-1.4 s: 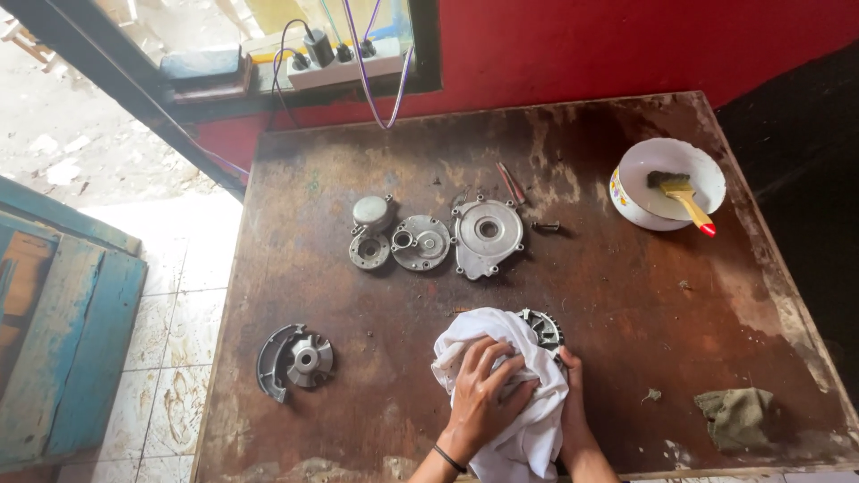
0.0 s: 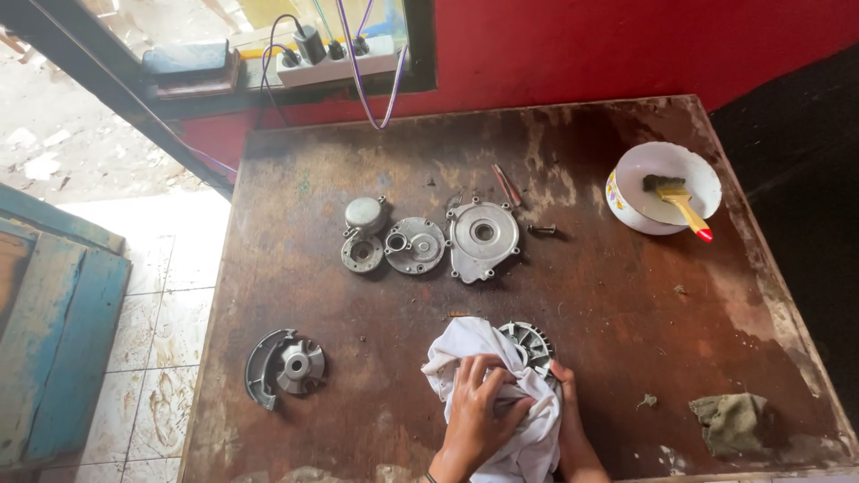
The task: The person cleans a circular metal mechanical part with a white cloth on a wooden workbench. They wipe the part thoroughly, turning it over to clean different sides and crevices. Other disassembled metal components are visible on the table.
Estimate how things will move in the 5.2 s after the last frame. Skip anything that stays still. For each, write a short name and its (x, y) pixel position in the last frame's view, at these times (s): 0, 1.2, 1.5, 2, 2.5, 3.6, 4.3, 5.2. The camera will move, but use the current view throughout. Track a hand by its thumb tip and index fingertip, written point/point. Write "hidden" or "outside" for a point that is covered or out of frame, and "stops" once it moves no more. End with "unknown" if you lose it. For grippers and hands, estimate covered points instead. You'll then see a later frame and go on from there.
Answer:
round finned metal pulley: (525, 352) (525, 349) (523, 336) (537, 336) (523, 348) (525, 355) (520, 347) (503, 354)
white cloth: (494, 400) (489, 387) (493, 375) (501, 385) (494, 396) (494, 401) stops
left hand: (528, 403)/(509, 382) (513, 398)/(500, 375) (498, 376)/(486, 363) (484, 363)/(488, 331) (497, 362)/(491, 345) (498, 385)/(492, 367) (494, 369)/(487, 353) (477, 394)/(483, 388)
right hand: (556, 362)/(512, 366) (567, 364)/(520, 363) (574, 382)/(527, 376) (569, 342)/(525, 337) (557, 348)/(509, 345) (557, 355)/(514, 351) (551, 355)/(512, 355) (536, 351)/(497, 360)

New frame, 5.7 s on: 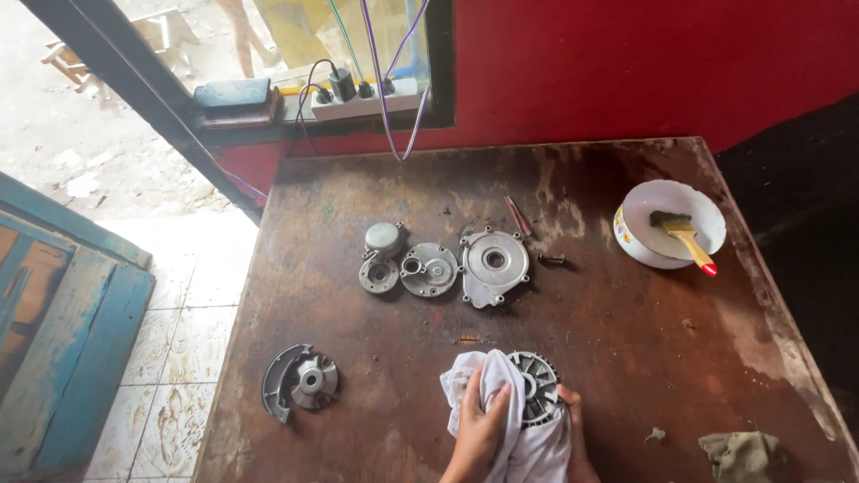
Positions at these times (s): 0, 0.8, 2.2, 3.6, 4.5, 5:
round finned metal pulley: (516, 381) (513, 367) (522, 383) (518, 378) (540, 363) (539, 365)
white cloth: (507, 419) (519, 407) (522, 421) (524, 411) (532, 410) (537, 434)
left hand: (506, 392)/(493, 364) (500, 390)/(476, 366) (499, 385)/(489, 366) (491, 385)/(490, 368) (528, 401)/(523, 358) (537, 412)/(543, 394)

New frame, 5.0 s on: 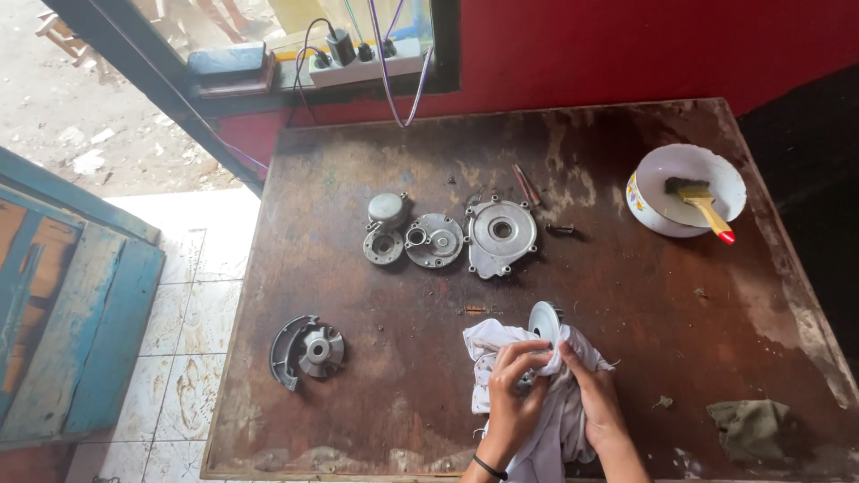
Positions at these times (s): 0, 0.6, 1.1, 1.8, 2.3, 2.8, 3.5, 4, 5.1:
round finned metal pulley: (545, 330) (599, 332) (555, 361) (600, 333) (499, 322) (494, 317) (526, 329) (505, 315) (501, 324)
white cloth: (540, 396) (558, 392) (530, 388) (548, 385) (549, 402) (565, 391) (566, 386) (584, 401) (564, 391)
left hand: (540, 374)/(547, 357) (523, 388)/(505, 371) (506, 345)/(515, 335) (505, 357)/(484, 332) (456, 307)/(493, 276) (430, 308)/(484, 264) (495, 334)/(528, 280) (453, 300)/(497, 264) (469, 320)/(491, 281)
right hand: (574, 347)/(560, 345) (625, 354)/(589, 338) (573, 387)/(549, 371) (610, 364)/(616, 336) (522, 410)/(526, 380) (572, 421)/(566, 403) (558, 382)/(555, 373) (590, 410)/(583, 408) (568, 411)/(555, 396)

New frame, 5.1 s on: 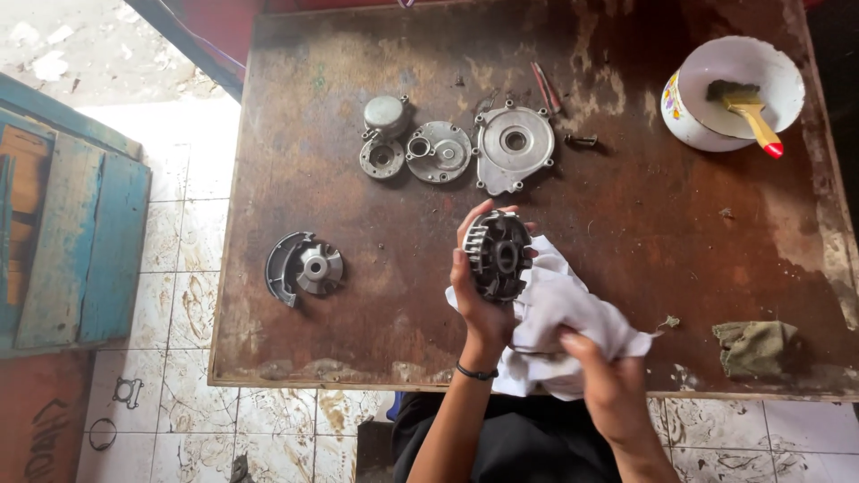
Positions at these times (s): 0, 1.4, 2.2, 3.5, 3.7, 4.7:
round finned metal pulley: (499, 255) (540, 274) (512, 271) (561, 289) (581, 296) (564, 273)
white cloth: (564, 322) (574, 343) (664, 379) (615, 341) (605, 355) (587, 320)
left hand: (462, 252)/(490, 203) (515, 283)/(544, 226) (442, 251)/(503, 206) (493, 252)/(580, 237) (513, 249)/(598, 251) (510, 255)/(574, 234)
right hand: (566, 343)/(553, 327) (637, 345)/(594, 316) (665, 358)/(706, 354) (580, 351)/(587, 335) (574, 342)/(591, 322) (540, 317)/(555, 308)

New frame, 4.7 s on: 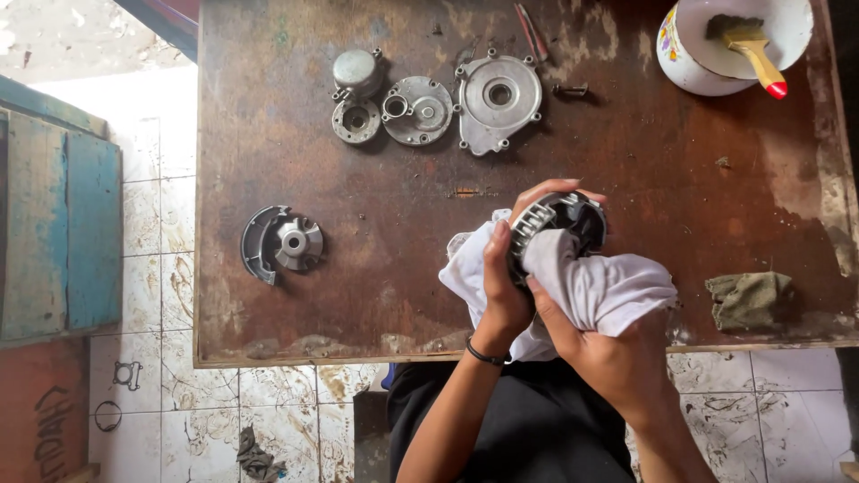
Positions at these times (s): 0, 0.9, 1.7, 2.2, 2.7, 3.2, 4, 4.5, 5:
round finned metal pulley: (558, 236) (556, 243) (557, 262) (552, 262) (535, 248) (575, 272) (571, 276) (562, 270) (576, 281)
white cloth: (584, 287) (642, 284) (600, 292) (599, 302) (609, 276) (613, 277) (618, 279) (604, 286) (625, 293)
left hand: (497, 220)/(571, 191) (525, 265)/(570, 198) (552, 271)/(569, 215) (515, 283)/(560, 204) (489, 275)/(537, 193) (554, 309)/(580, 216) (533, 300)/(589, 226) (526, 287)/(585, 220) (531, 300)/(597, 235)
right hand: (532, 285)/(548, 275) (646, 291)/(637, 279) (602, 282)/(591, 267) (683, 283)/(615, 264) (687, 308)/(662, 272) (599, 295)/(612, 274) (624, 300)/(622, 281) (586, 322)/(579, 320) (608, 317)/(605, 299)

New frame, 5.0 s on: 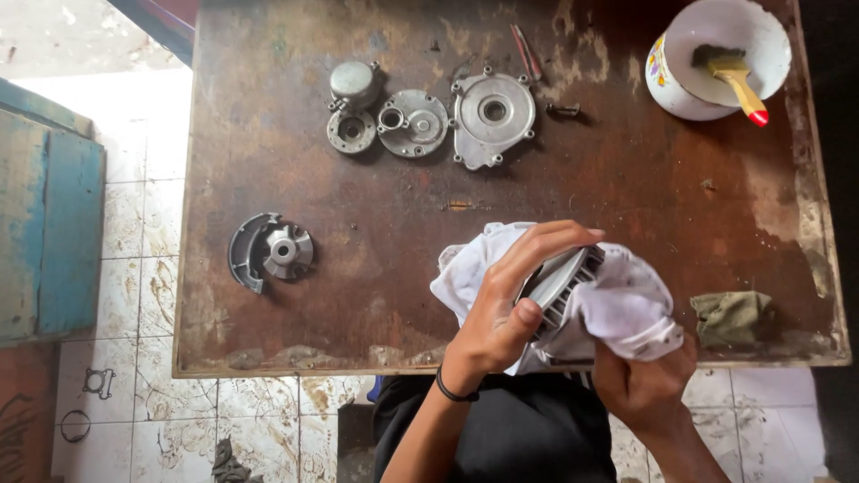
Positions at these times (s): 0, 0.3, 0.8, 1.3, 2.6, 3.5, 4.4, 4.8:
round finned metal pulley: (565, 288) (559, 285) (553, 276) (549, 276) (553, 277) (564, 280) (563, 274) (513, 245)
white cloth: (611, 301) (600, 307) (611, 294) (603, 285) (608, 298) (619, 283) (615, 271) (544, 294)
left hand: (523, 306)/(585, 244) (537, 320)/(579, 242) (565, 317)/(556, 232) (540, 310)/(553, 224) (536, 318)/(561, 226) (575, 306)/(577, 230) (517, 273)/(576, 213) (457, 252)/(517, 205)
right hand: (595, 324)/(592, 307) (584, 351)/(591, 329) (603, 319)/(611, 297) (614, 321)/(610, 299) (635, 327)/(618, 300) (591, 291)/(613, 265) (538, 352)/(549, 282) (499, 392)/(503, 328)

